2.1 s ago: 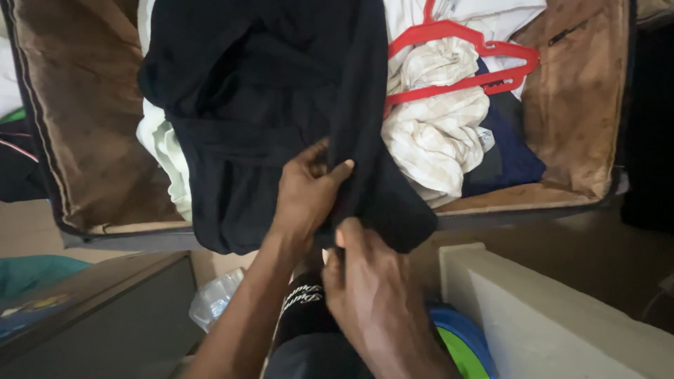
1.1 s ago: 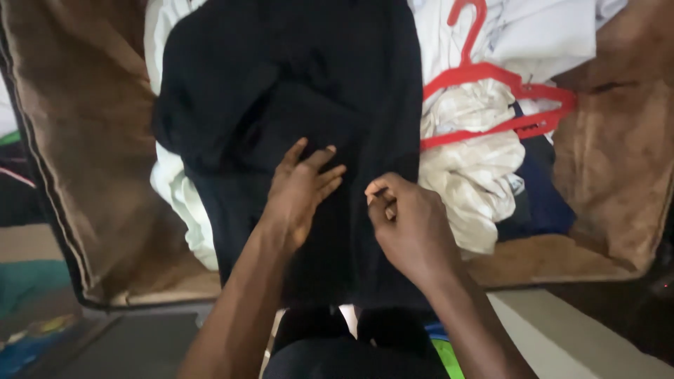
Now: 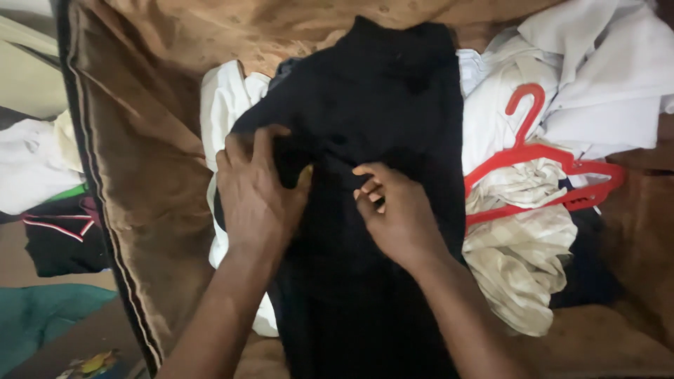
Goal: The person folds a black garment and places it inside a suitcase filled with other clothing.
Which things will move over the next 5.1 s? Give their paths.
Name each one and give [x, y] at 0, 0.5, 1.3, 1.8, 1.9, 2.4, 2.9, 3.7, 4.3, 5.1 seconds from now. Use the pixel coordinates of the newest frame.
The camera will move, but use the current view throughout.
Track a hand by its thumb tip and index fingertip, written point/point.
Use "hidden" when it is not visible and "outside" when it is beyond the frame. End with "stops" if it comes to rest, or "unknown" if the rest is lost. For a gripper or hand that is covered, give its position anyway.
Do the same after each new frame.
black long-sleeved garment: [358, 219] [351, 227] [356, 220] [360, 219] [360, 218] [369, 217] [365, 205] [380, 224] [370, 256] [392, 266]
left hand: [308, 166]/[282, 131] [292, 156]/[289, 155] [402, 243]/[363, 215] [416, 264]/[391, 256] [415, 258]/[391, 253] [401, 252]/[396, 243] [418, 258]/[374, 233] [418, 278]/[390, 252] [420, 336]/[409, 292] [439, 371]/[405, 317]
right hand: [357, 194]/[354, 172] [341, 187]/[388, 133] [443, 166]/[439, 162] [452, 158]/[449, 160] [449, 158]/[444, 163] [430, 223]/[455, 187] [450, 247]/[438, 253] [473, 308]/[445, 264] [495, 343]/[493, 271] [490, 370]/[496, 330]

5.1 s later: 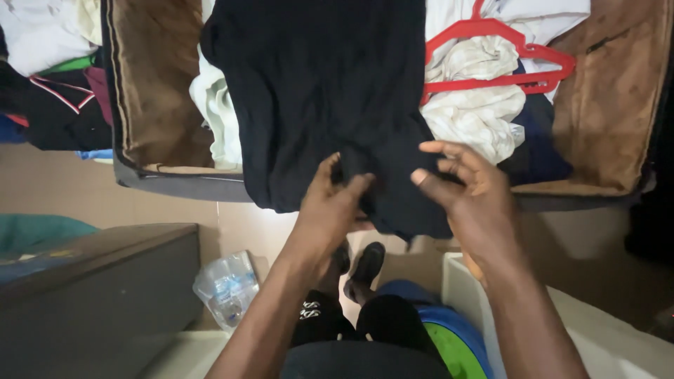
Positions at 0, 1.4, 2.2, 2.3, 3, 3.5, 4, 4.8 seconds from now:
black long-sleeved garment: [329, 63] [322, 50] [320, 47] [314, 54] [303, 55] [319, 27] [336, 47] [356, 71]
left hand: [368, 177]/[348, 155] [284, 112]/[283, 109] [221, 33]/outside [220, 40]/[200, 0] [213, 22]/[212, 45] [281, 36]/outside [275, 74]/[277, 74] [314, 79]/[334, 53]
right hand: [416, 181]/[425, 145] [338, 132]/[338, 127] [308, 49]/[308, 31] [302, 40]/[304, 15] [290, 41]/[296, 28] outside/[293, 22] outside [376, 70]/[391, 34]

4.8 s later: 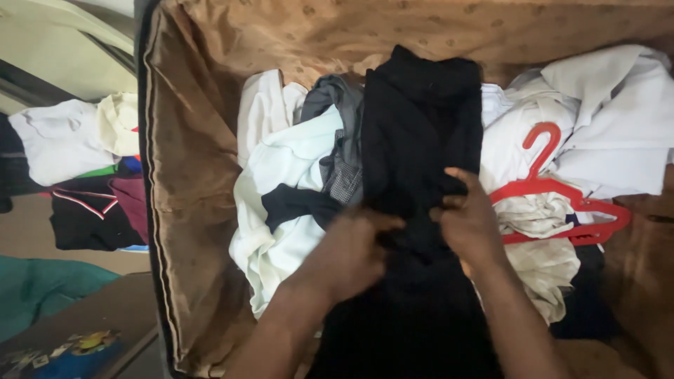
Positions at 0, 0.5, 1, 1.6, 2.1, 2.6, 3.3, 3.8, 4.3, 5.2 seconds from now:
black long-sleeved garment: [416, 230] [414, 230] [417, 225] [428, 229] [422, 222] [421, 217] [415, 265] [426, 279] [433, 264] [443, 283]
left hand: [379, 256]/[399, 224] [368, 250]/[366, 219] [435, 223]/[459, 224] [386, 285]/[385, 259] [387, 288]/[381, 266] [356, 324]/[351, 304] [348, 370]/[345, 341] outside/[392, 342] outside/[404, 376] [386, 363]/[377, 342]
right hand: [434, 217]/[448, 173] [414, 225]/[440, 182] [458, 246]/[454, 220] [465, 226]/[500, 192] [400, 266]/[386, 254] [385, 304]/[372, 283] [368, 340]/[359, 320] [383, 369]/[390, 317] [413, 368]/[441, 307] outside/[446, 367]

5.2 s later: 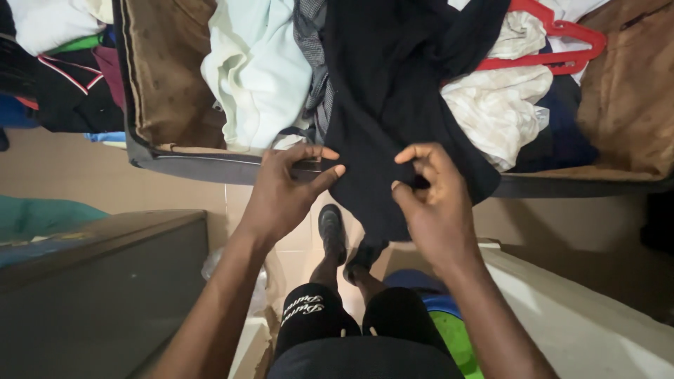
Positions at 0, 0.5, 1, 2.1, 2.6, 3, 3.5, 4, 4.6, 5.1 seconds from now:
black long-sleeved garment: [388, 58] [388, 43] [386, 30] [382, 47] [376, 48] [377, 42] [383, 14] [387, 34] [384, 21] [375, 38]
left hand: [341, 173]/[332, 159] [322, 156]/[313, 144] [326, 127]/[320, 109] [334, 78]/[333, 60] [346, 49]/[336, 46] [341, 6]/outside outside outside outside/[415, 13] outside
right hand: [393, 188]/[400, 160] [399, 153]/[406, 155] [384, 117]/[373, 113] [402, 60]/[398, 58] [432, 24]/[441, 23] outside outside [452, 25]/[464, 19] outside [411, 63]/[416, 29]

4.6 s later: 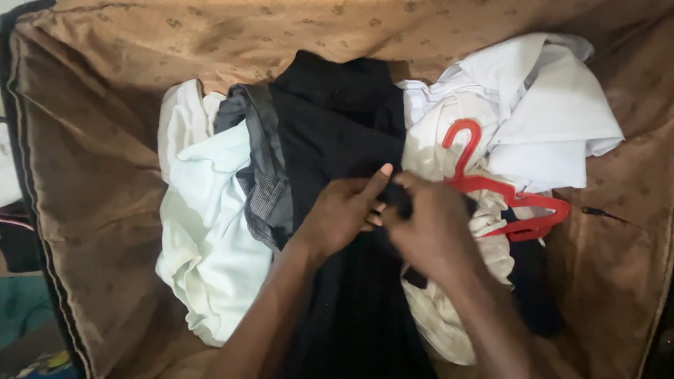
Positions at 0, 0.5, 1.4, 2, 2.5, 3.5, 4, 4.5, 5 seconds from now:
black long-sleeved garment: [353, 226] [347, 228] [350, 233] [344, 232] [346, 233] [343, 224] [338, 223] [325, 232] [314, 238]
left hand: [387, 174]/[386, 206] [337, 177]/[339, 167] [351, 234]/[320, 193] [333, 216]/[322, 186] [351, 217]/[320, 180] [326, 162]/[309, 132] [229, 133]/[234, 107] [170, 170]/[158, 148] [284, 221]/[287, 155]
right hand: [387, 211]/[394, 180] [383, 255]/[388, 218] [354, 268]/[368, 273] [354, 263]/[358, 238] [324, 297]/[353, 265] [368, 235]/[373, 211] [363, 178]/[362, 140] [288, 171]/[296, 130] [321, 259]/[367, 204]

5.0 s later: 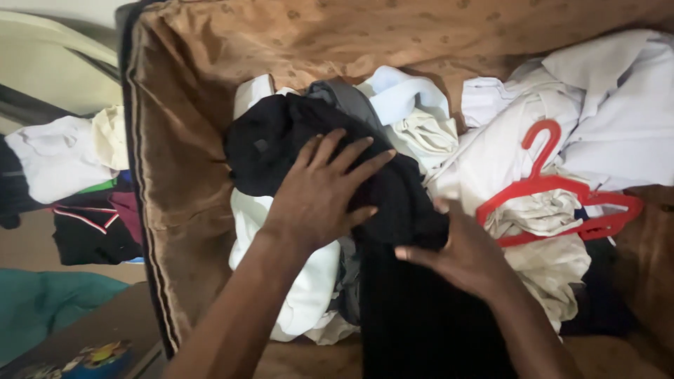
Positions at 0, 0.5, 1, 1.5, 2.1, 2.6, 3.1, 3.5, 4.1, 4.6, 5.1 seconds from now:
black long-sleeved garment: [398, 232] [390, 245] [410, 215] [419, 208] [441, 208] [445, 199] [441, 197] [426, 199] [414, 223] [422, 225] [415, 222]
left hand: [373, 213]/[390, 148] [330, 195]/[352, 170] [327, 196]/[329, 156] [312, 203]/[290, 167] [296, 189]/[293, 152] [303, 184]/[323, 137] [320, 215]/[331, 193] [314, 316]/[302, 312] [319, 248]/[309, 238] [304, 259]/[309, 219] [354, 213]/[336, 202]
right hand: [400, 253]/[440, 200] [404, 278]/[415, 235] [486, 255]/[494, 229] [535, 222]/[534, 173] [591, 228]/[573, 181] [620, 154]/[619, 124] [489, 219]/[499, 180] [447, 248]/[446, 230] [429, 273]/[427, 277] [517, 260]/[546, 252] [522, 229]/[519, 217]

